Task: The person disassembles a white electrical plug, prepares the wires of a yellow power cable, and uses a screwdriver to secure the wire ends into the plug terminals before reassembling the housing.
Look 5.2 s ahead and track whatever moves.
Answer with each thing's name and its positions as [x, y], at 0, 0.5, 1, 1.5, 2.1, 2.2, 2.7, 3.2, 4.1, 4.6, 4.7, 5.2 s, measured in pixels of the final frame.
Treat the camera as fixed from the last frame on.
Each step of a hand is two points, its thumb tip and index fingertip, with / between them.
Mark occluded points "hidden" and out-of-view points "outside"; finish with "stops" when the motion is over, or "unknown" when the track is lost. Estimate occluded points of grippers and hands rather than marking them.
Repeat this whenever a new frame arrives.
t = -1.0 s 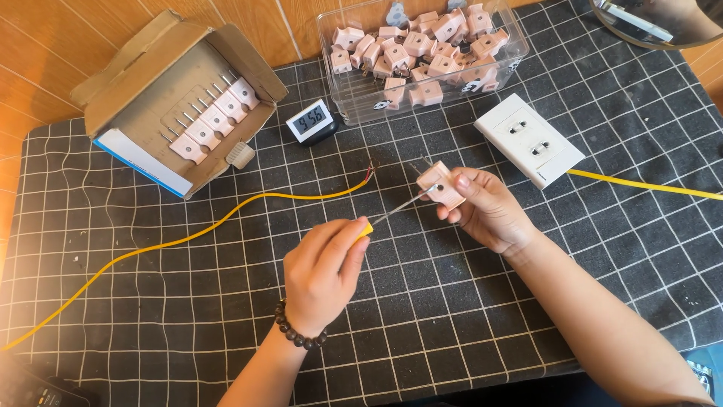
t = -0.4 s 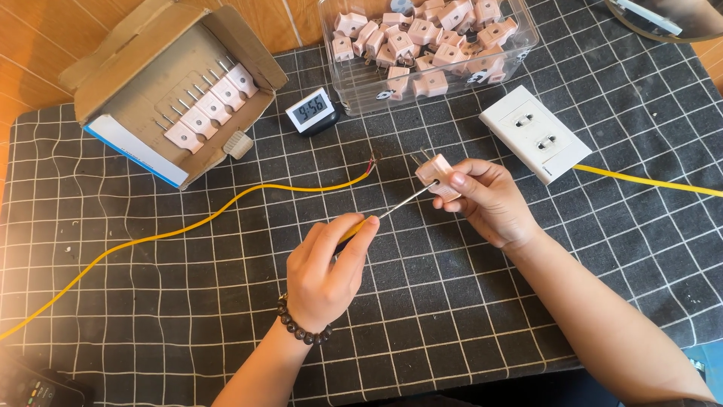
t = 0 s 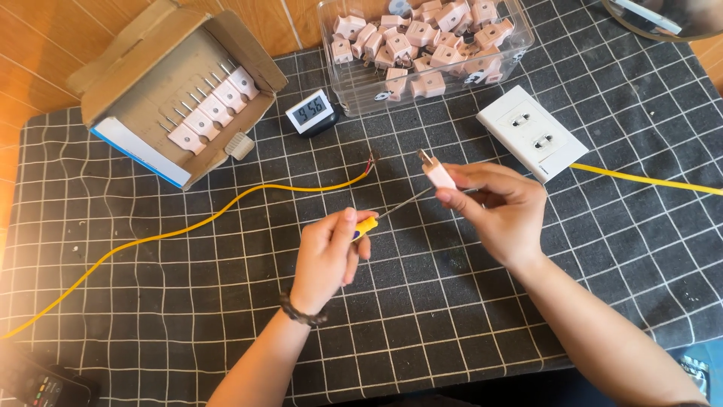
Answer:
yellow and blue screwdriver: [373, 220] [379, 215] [365, 209] [367, 223] [371, 215] [376, 220] [365, 201] [371, 205] [370, 204] [362, 206] [367, 208] [367, 202]
left hand: [349, 215]/[374, 215] [358, 219]/[376, 208] [360, 222]/[357, 202] [371, 236]/[366, 211] [370, 224]/[370, 208] [377, 225]/[376, 211] [356, 213]/[361, 195] [363, 222]/[365, 198] [343, 204]/[364, 199] [338, 200]/[357, 198] [343, 202]/[362, 203] [350, 204]/[360, 192]
right hand: [434, 193]/[449, 174] [438, 183]/[448, 170] [444, 167]/[437, 156] [445, 181]/[435, 162] [424, 188]/[432, 165] [423, 185]/[434, 162] [427, 184]/[442, 161] [429, 184]/[446, 163] [431, 186]/[450, 166] [420, 192]/[438, 173] [421, 188]/[439, 170] [421, 184]/[438, 165]

